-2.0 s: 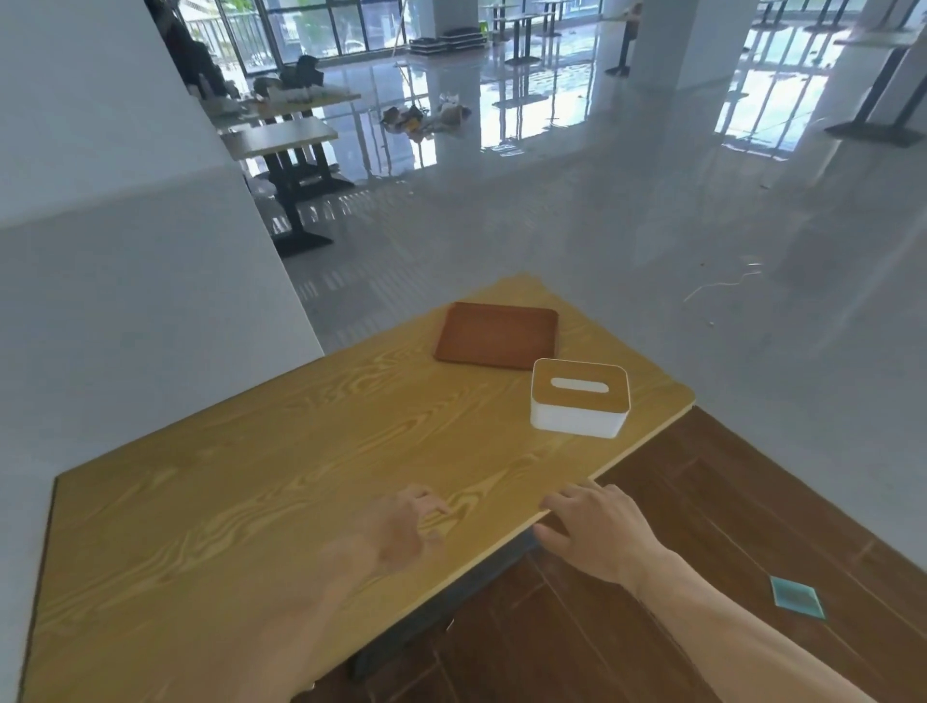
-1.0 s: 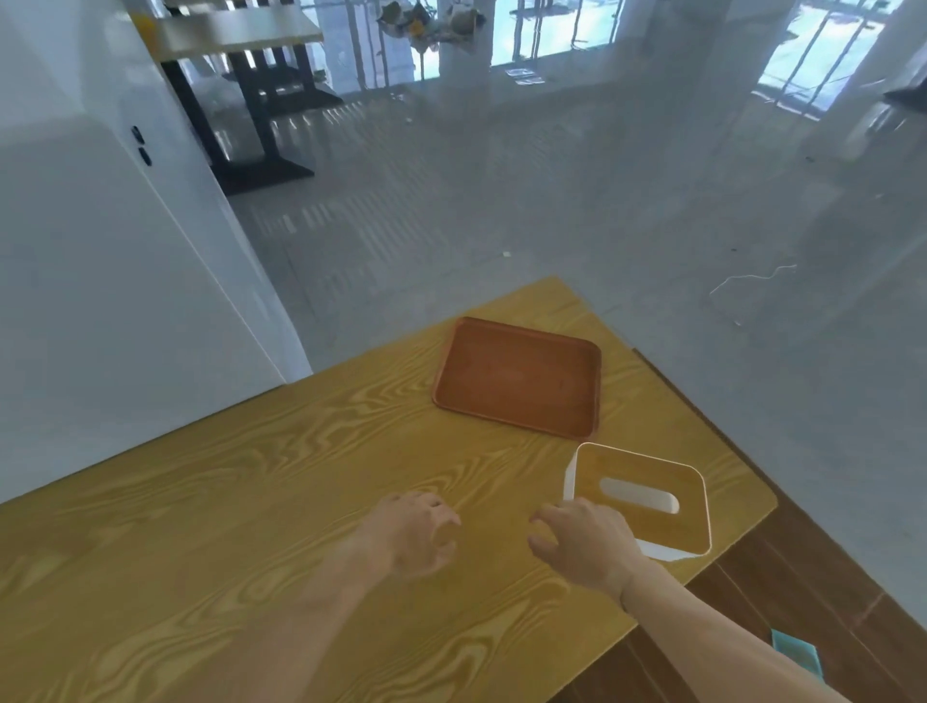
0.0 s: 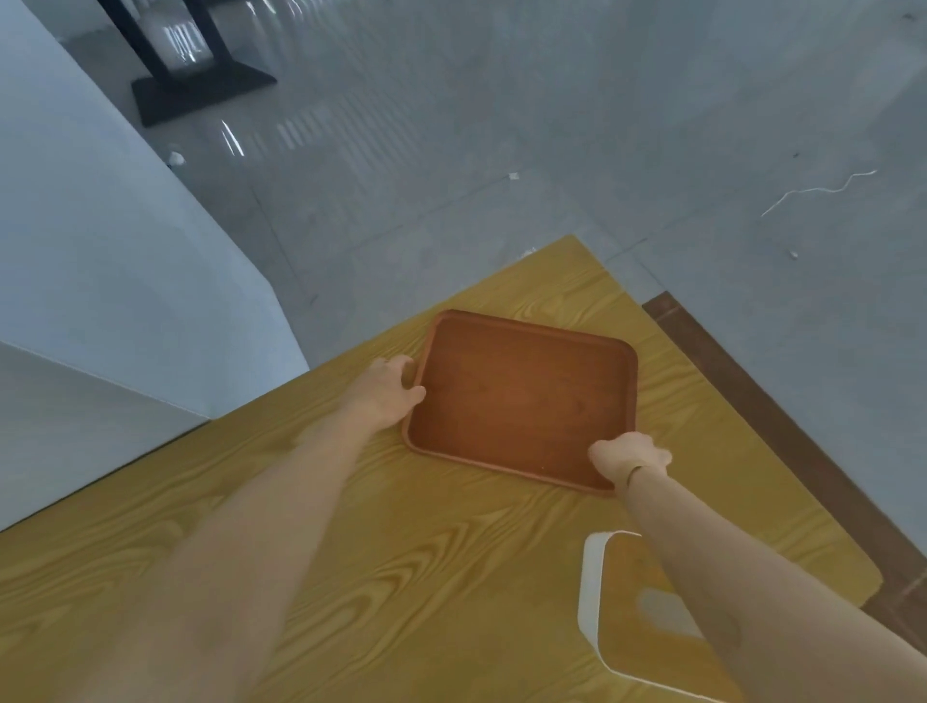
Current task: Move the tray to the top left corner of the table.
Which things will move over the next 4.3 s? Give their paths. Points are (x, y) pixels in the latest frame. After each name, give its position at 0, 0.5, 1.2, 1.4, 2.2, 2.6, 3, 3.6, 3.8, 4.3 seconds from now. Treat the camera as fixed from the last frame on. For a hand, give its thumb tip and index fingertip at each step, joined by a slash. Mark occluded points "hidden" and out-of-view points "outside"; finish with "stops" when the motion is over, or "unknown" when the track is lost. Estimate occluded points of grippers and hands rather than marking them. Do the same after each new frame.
brown wooden tray: (523, 400) (519, 384) (439, 373) (348, 427) outside outside outside (75, 646) (97, 615) (116, 577)
left hand: (422, 387)/(410, 360) (411, 376)/(408, 359) (282, 445)/(269, 426) (164, 542)/(126, 513) outside outside outside outside outside (3, 636)/outside
right hand: (602, 454)/(633, 454) (624, 447)/(628, 442) (590, 404)/(603, 375) (524, 429)/(537, 390) outside outside outside (229, 652)/(268, 624) (235, 621)/(271, 598) (242, 593)/(273, 568)

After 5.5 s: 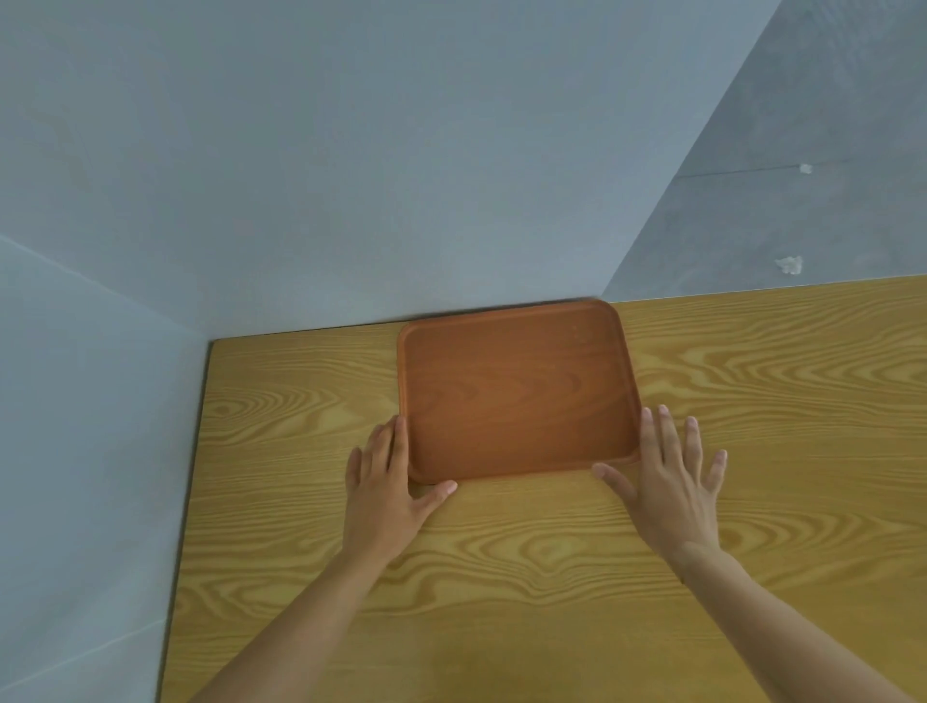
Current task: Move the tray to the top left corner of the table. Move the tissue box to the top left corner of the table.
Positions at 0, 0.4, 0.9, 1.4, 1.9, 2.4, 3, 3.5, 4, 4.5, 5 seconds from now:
left hand: (453, 478)/(397, 416) (455, 470)/(395, 408) (473, 503)/(423, 449) (571, 687)/(549, 589) outside outside outside outside outside outside outside
right hand: (599, 465)/(652, 413) (597, 457)/(651, 406) (605, 491)/(622, 444) outside/(680, 636) outside outside outside outside outside outside outside

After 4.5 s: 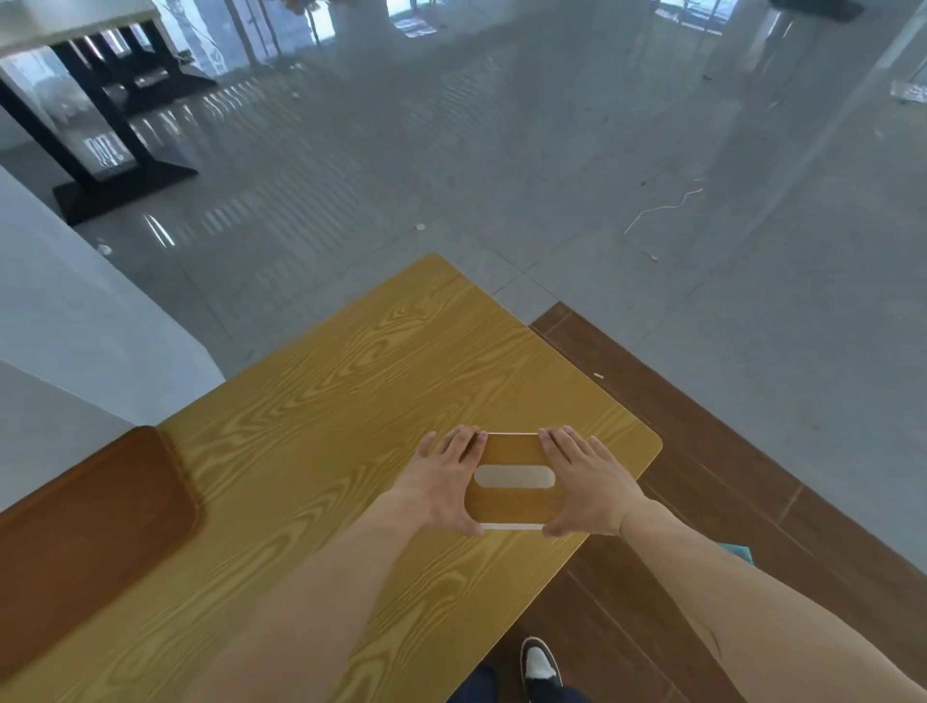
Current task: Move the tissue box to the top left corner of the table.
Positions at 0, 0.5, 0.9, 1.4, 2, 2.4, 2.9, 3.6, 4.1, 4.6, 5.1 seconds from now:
white tissue box with wooden lid: (514, 480) (491, 514) (417, 616) outside outside outside outside outside outside outside outside
left hand: (484, 529)/(480, 426) (480, 599)/(443, 481) outside/(338, 631) outside outside outside outside outside outside outside outside
right hand: (538, 530)/(545, 421) (533, 574)/(506, 453) (475, 686)/(403, 559) outside outside outside outside outside outside outside outside

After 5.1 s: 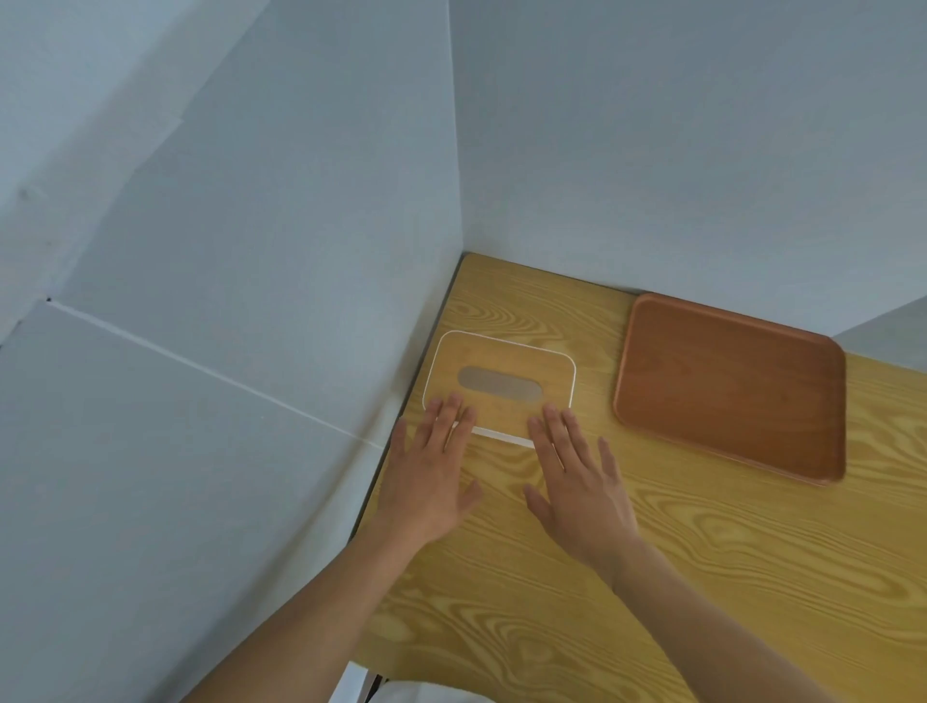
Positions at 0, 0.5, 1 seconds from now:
white tissue box with wooden lid: (500, 387) (502, 336) (500, 298)
left hand: (482, 473)/(465, 400) (486, 407)/(472, 345) (483, 363)/(472, 305)
right hand: (527, 485)/(541, 419) (529, 419)/(536, 358) (532, 370)/(531, 314)

